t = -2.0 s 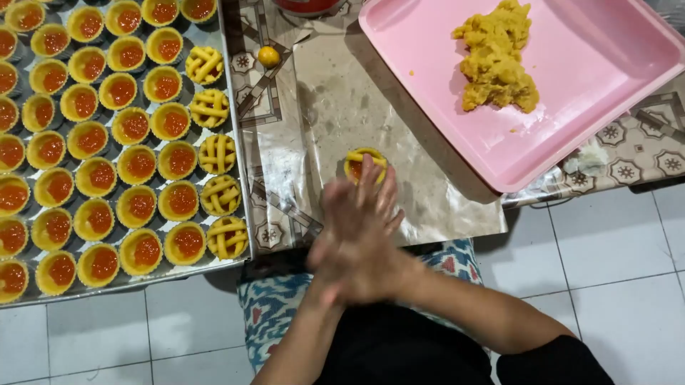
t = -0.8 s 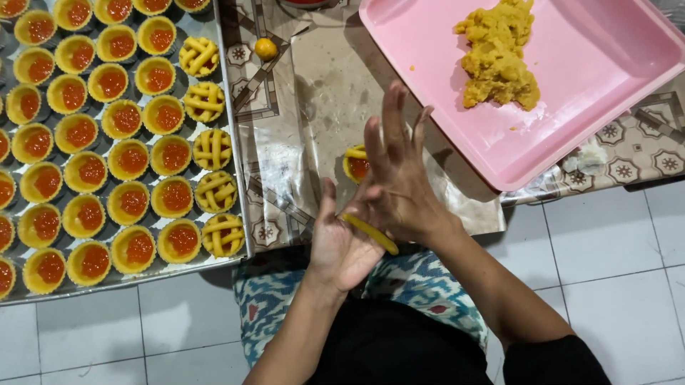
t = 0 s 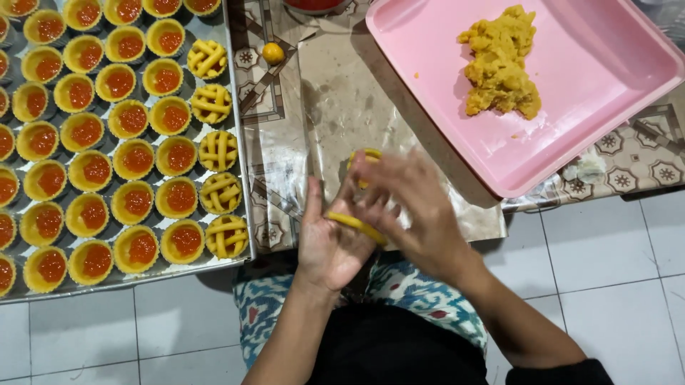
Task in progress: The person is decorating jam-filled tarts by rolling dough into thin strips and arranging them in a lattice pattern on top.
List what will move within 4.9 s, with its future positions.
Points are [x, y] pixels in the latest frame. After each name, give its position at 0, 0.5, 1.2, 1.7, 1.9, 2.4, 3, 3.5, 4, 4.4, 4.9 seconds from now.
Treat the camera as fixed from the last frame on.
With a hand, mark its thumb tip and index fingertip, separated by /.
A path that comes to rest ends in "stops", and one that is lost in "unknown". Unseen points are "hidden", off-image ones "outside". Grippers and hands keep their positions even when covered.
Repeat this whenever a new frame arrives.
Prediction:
jam-filled tart in a fluted mold: [368, 168] [368, 168] [368, 168] [368, 168] [368, 168] [368, 168] [375, 167] [382, 177] [379, 193] stops
thin yellow dough strip: [356, 226] [348, 228] [348, 233] [348, 236] [352, 247] [375, 239] [406, 194] [394, 190] [392, 186] stops
left hand: [310, 177]/[361, 162] [303, 183]/[362, 151] [323, 199]/[338, 160] [302, 187]/[353, 154] [306, 197]/[362, 164] [345, 219]/[358, 201] [355, 153]/[355, 159] [365, 181]/[377, 181] [363, 191]/[362, 190] stops
right hand: [363, 211]/[360, 172] [350, 222]/[351, 200] [327, 255]/[318, 202] [345, 265]/[353, 222] [353, 265]/[355, 246] [382, 247]/[374, 240] [412, 200]/[407, 194] [394, 196]/[389, 188] [388, 191]/[388, 178] stops

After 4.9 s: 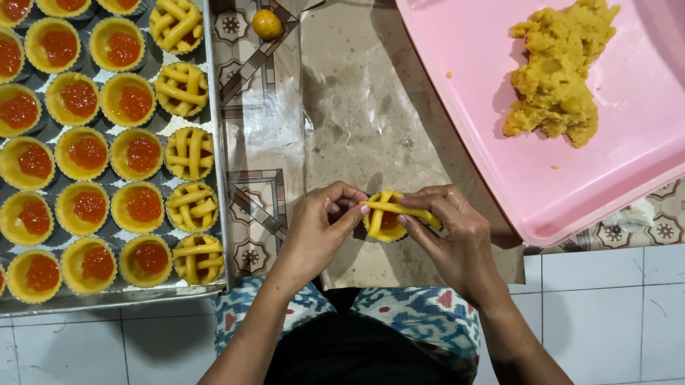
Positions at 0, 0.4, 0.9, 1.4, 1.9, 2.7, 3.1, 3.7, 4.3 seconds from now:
left hand: [368, 208]/[368, 204] [370, 204]/[364, 202] [362, 201]/[363, 204] [348, 193]/[356, 198] [361, 201]/[354, 197] [353, 199]/[346, 195] [368, 204]/[360, 210] [368, 204]/[361, 210] [364, 201]/[359, 203]
right hand: [401, 215]/[400, 205] [401, 216]/[400, 199] [402, 213]/[401, 198] [407, 215]/[406, 193] [412, 204]/[409, 183] [411, 202]/[414, 178] [412, 206]/[413, 181] [416, 200]/[415, 180] [432, 195]/[432, 179]

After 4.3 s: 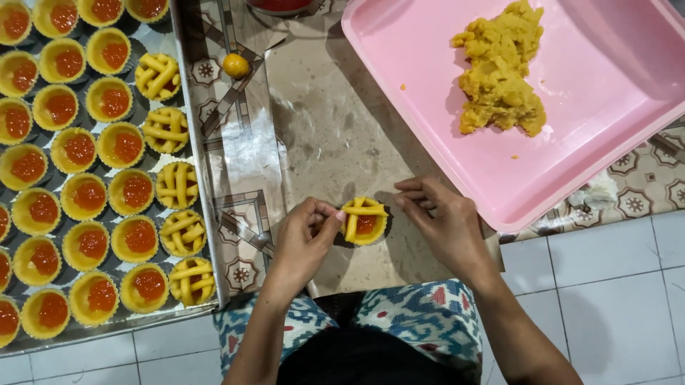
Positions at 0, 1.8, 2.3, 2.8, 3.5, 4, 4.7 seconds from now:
thin yellow dough strip: hidden hidden [573, 91] [429, 232] hidden hidden hidden
right hand: [399, 201]/[398, 187] [530, 82]/[538, 72] [589, 93]/[604, 72] [426, 251]/[449, 205] outside/[326, 317] outside/[286, 373] outside/[235, 365]

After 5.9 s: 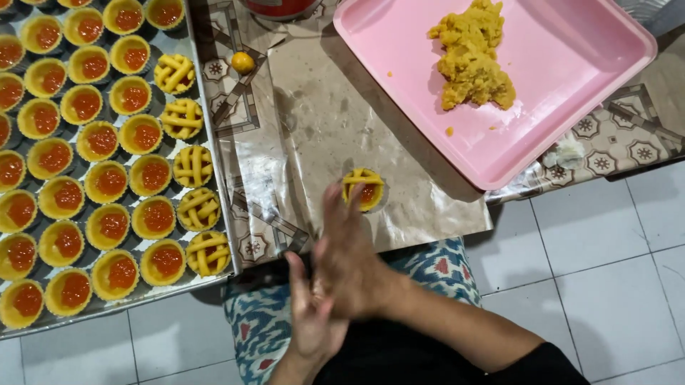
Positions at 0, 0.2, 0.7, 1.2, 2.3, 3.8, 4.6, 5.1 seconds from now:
left hand: [294, 278]/[332, 222] [283, 271]/[299, 214] [280, 254]/[326, 204] [300, 257]/[283, 221] [322, 272]/[311, 219] [289, 257]/[309, 206] [281, 236]/[326, 194] [280, 233]/[327, 191]
right hand: [323, 303]/[316, 243] [303, 367]/[274, 343] [320, 343]/[298, 262] [344, 313]/[315, 220] [321, 298]/[330, 225] [328, 379]/[301, 299] outside/[287, 273] outside/[298, 303]

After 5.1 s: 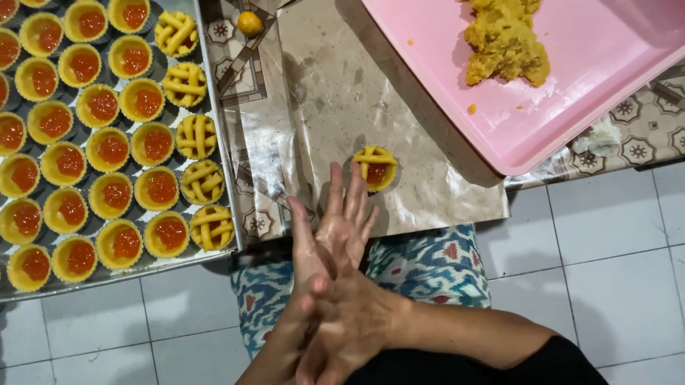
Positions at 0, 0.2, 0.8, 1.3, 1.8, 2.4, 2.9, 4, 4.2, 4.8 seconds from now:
jam-filled tart in a fluted mold: [375, 168] [375, 168] [375, 168] [375, 168] [375, 168] [375, 168] [380, 163] [380, 187] stops
thin yellow dough strip: hidden [340, 240] hidden hidden [358, 250] [359, 248] [420, 222] [419, 177] [420, 177] [391, 173]
left hand: [294, 206]/[346, 162] [331, 234]/[321, 185] [310, 239]/[332, 184] [333, 263]/[310, 197] [310, 187]/[371, 170] [301, 192]/[372, 151] [367, 110]/[382, 121] [363, 175]/[373, 171] [382, 176]/[372, 168] [371, 168]/[381, 157]
right hand: outside/[310, 290] [339, 268]/[331, 192] [320, 275]/[297, 220] [314, 262]/[314, 201] [377, 199]/[366, 114] [364, 263]/[370, 249] [426, 238]/[427, 224] [417, 182]/[421, 173] [418, 181]/[422, 172] [387, 178]/[390, 166]

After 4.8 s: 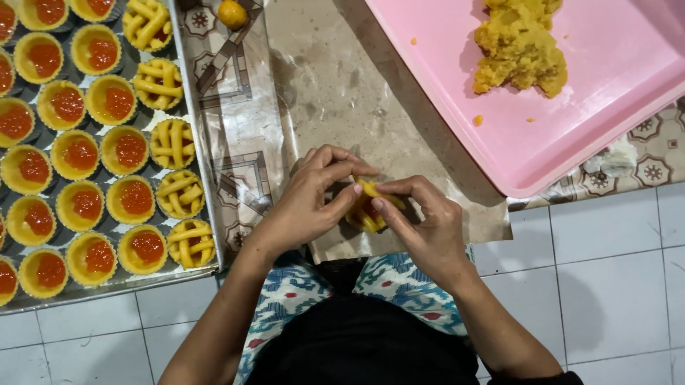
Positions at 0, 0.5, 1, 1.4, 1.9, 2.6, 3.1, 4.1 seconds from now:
left hand: [360, 190]/[371, 177] [362, 190]/[363, 190] [359, 189]/[364, 186] [358, 187]/[364, 186] [359, 186]/[363, 185] [361, 184]/[362, 181] [360, 184]/[361, 181] [354, 174]/[351, 179]
right hand: [377, 202]/[381, 189] [388, 205]/[391, 194] [390, 212]/[392, 205] [392, 213]/[393, 207] [395, 209]/[399, 203] [398, 207]/[402, 199] [397, 207]/[402, 198] [410, 202]/[410, 192]

